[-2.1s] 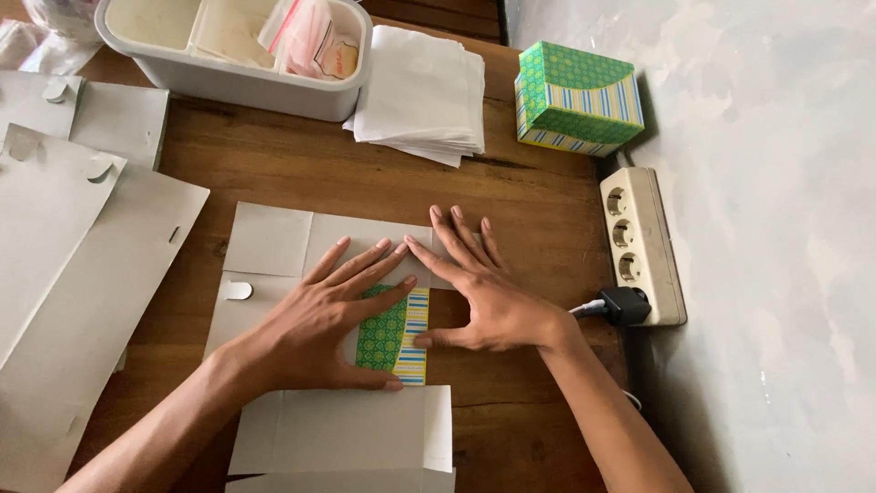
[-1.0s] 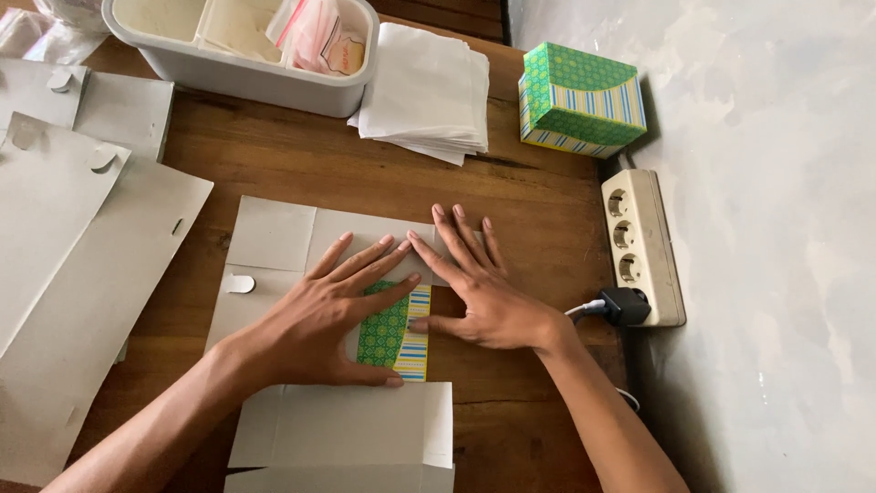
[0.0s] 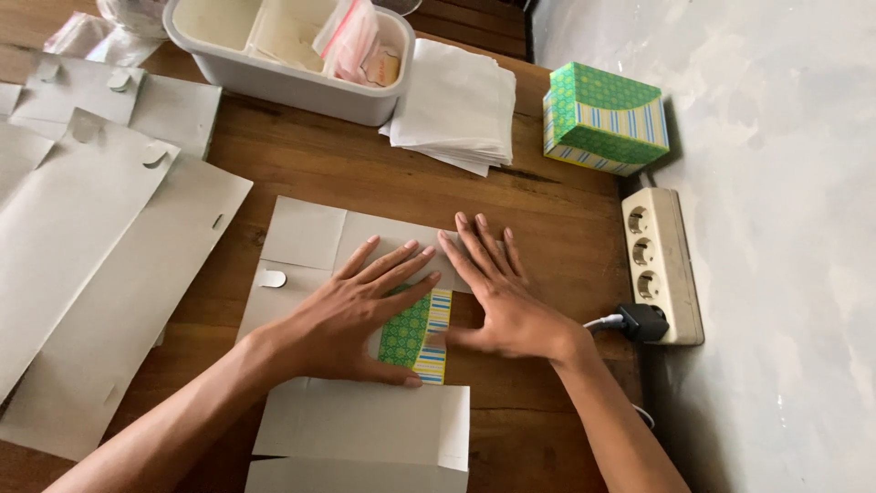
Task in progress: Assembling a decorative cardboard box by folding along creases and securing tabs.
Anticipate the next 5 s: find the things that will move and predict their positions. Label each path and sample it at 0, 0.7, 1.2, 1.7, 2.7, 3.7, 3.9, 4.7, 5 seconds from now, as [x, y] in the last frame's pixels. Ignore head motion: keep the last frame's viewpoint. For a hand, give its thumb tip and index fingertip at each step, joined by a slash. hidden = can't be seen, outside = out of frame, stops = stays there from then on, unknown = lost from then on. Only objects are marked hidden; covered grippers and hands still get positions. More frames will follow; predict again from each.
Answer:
left hand: [419, 387]/[442, 278] [420, 389]/[442, 279] [420, 386]/[445, 278] [420, 385]/[445, 280] [419, 394]/[445, 279] [425, 390]/[436, 317] [422, 387]/[432, 318] [422, 390]/[434, 320] [424, 389]/[439, 322]
right hand: [429, 348]/[438, 234] [428, 362]/[440, 233] [439, 303]/[440, 234] [431, 330]/[440, 233] [430, 334]/[441, 234] [439, 306]/[426, 253] [437, 329]/[422, 258] [430, 359]/[428, 248] [434, 333]/[442, 236]

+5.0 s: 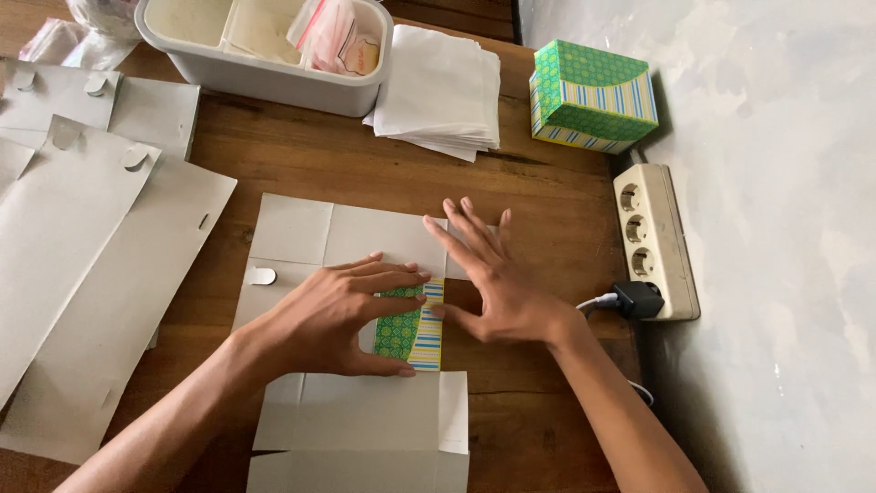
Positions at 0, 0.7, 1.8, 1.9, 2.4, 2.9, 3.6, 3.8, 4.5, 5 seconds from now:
left hand: [417, 376]/[429, 308] [414, 370]/[426, 306] [412, 368]/[423, 307] [412, 368]/[422, 307] [411, 370]/[422, 309] [411, 368]/[421, 307] [407, 367]/[420, 308] [401, 349]/[418, 307] [321, 252]/[295, 199] [303, 229]/[271, 244]
right hand: [425, 320]/[429, 222] [430, 309]/[448, 203] [427, 324]/[440, 208] [429, 306]/[444, 207] [429, 317]/[444, 211] [428, 370]/[430, 227] [425, 317]/[432, 223] [421, 356]/[421, 233] [411, 376]/[385, 264] [409, 366]/[388, 284]

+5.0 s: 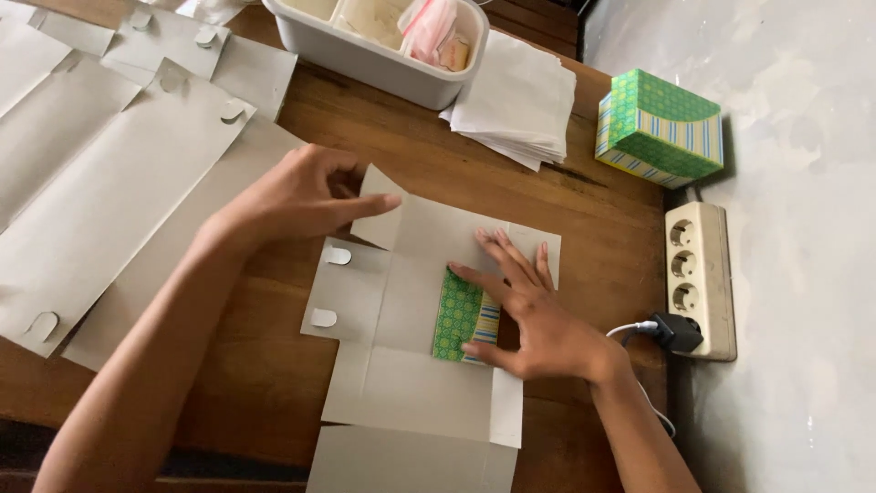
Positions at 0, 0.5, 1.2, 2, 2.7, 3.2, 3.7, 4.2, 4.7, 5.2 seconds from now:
green patterned cardboard box blank: [433, 315] [452, 319] [449, 317] [450, 320] [449, 320] [450, 321] stops
left hand: [389, 204]/[353, 212] [387, 251]/[349, 248] [404, 282]/[431, 204] [404, 265]/[415, 224] [400, 339]/[427, 201] [406, 321]/[443, 208] [407, 276]/[434, 207] [405, 338]/[445, 228] [398, 357]/[452, 238] [406, 291]/[433, 193]
right hand: [461, 352]/[451, 271] [454, 328]/[463, 272] [454, 326]/[461, 269] [444, 326]/[432, 272] [444, 324]/[431, 271] [447, 327]/[431, 272] stops

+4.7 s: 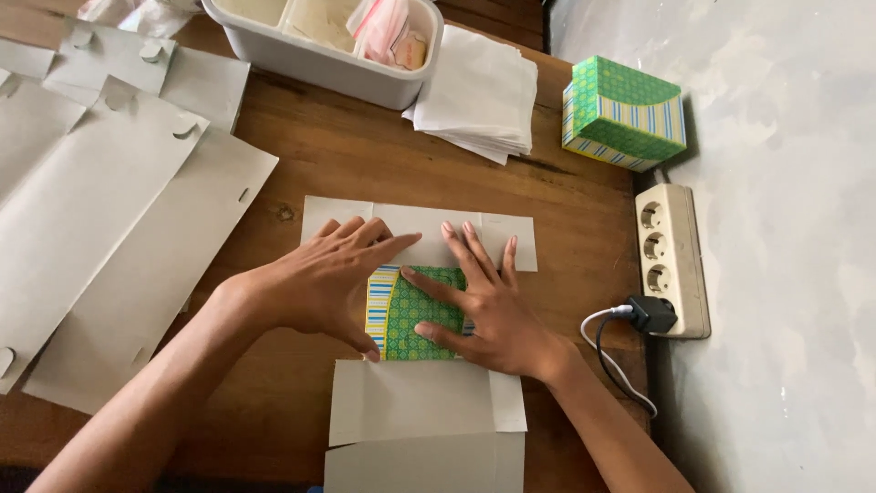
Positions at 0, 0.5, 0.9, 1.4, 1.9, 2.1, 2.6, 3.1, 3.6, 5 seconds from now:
green patterned cardboard box blank: [426, 320] [428, 321] [429, 322] [428, 321] [427, 321] [427, 321] [429, 324] [424, 337] [395, 372] [421, 350]
left hand: [373, 362]/[418, 238] [375, 294]/[395, 194] [376, 281]/[385, 186] [377, 348]/[409, 210] [379, 345]/[415, 218] [380, 307]/[406, 208] [380, 272]/[400, 209] [379, 367]/[410, 243] [394, 303]/[393, 232] [309, 146]/[326, 139]
right hand: [419, 328]/[402, 275] [422, 327]/[403, 273] [423, 327]/[404, 274] [423, 327]/[404, 274] [422, 327]/[403, 275] [423, 328]/[403, 274] [423, 329]/[404, 275] [411, 327]/[425, 262] [386, 332]/[417, 302] [533, 293]/[536, 270]

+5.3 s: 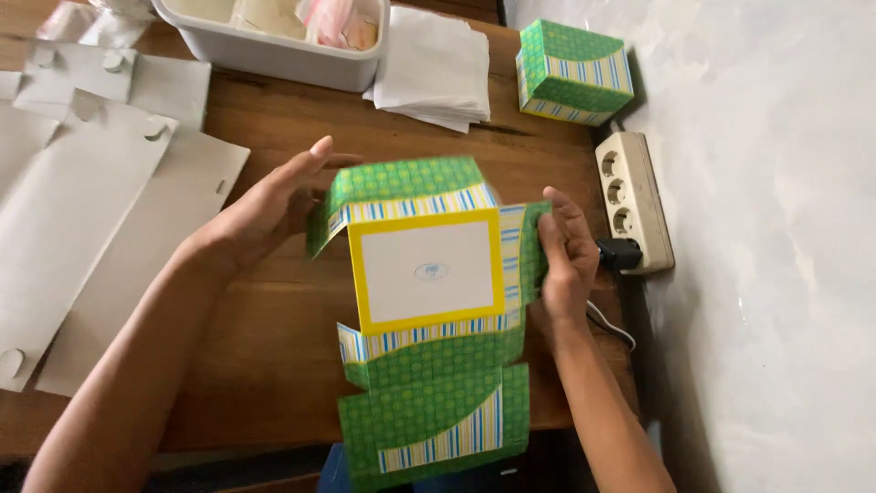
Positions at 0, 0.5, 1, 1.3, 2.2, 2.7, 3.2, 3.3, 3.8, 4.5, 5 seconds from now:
green patterned cardboard box blank: [428, 294] [409, 292] [398, 284] [399, 268] stops
left hand: [334, 141]/[371, 167] [291, 113]/[275, 106] [433, 317]/[435, 218] [438, 279]/[439, 195] [437, 301]/[446, 213] [434, 302]/[443, 217] [437, 301]/[437, 208] [436, 301]/[437, 209] [436, 300]/[437, 210] [433, 312]/[439, 209] [434, 310]/[438, 208]
right hand: [544, 217]/[544, 190] [505, 229]/[508, 206] [492, 229]/[488, 243] [448, 237]/[437, 233] [446, 242]/[461, 169] [445, 295]/[459, 171] [446, 244]/[461, 171] [447, 232]/[460, 170] [443, 240]/[461, 170] [440, 302]/[452, 173] [443, 233]/[454, 171]

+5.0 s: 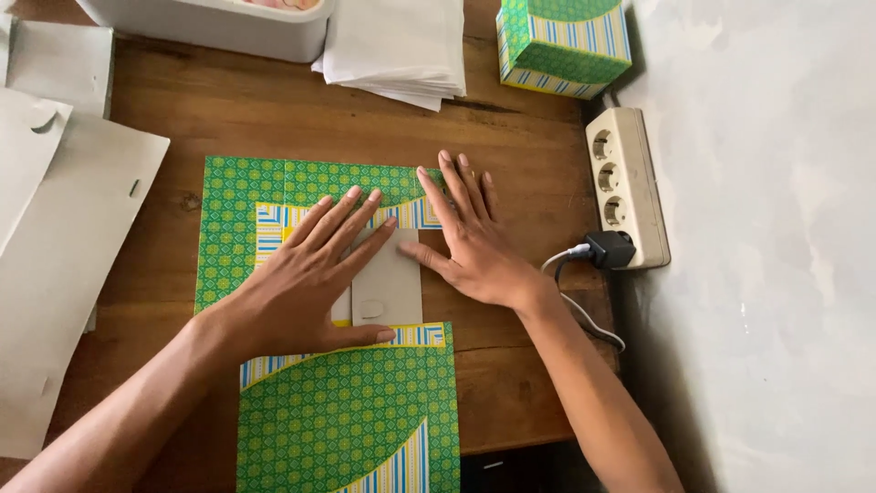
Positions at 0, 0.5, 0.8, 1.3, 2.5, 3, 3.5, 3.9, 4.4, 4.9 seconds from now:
green patterned cardboard box blank: [345, 297] [345, 296] [345, 297] [351, 298] [360, 295] [358, 296] [356, 292] [370, 286] [369, 285] [374, 291]
left hand: [393, 341]/[396, 220] [393, 339]/[395, 221] [391, 339]/[394, 218] [384, 343]/[389, 212] [322, 232]/[249, 160] [318, 184]/[260, 161] [282, 209]/[232, 207] [290, 208]/[232, 198] [261, 216]/[221, 154] [339, 261]/[344, 197]
right hand: [406, 246]/[419, 170] [402, 262]/[421, 168] [407, 321]/[418, 172] [415, 247]/[414, 175] [393, 342]/[378, 203] [349, 342]/[356, 222] [366, 314]/[380, 210] [370, 319]/[380, 207] [368, 317]/[378, 208] [368, 334]/[392, 199]

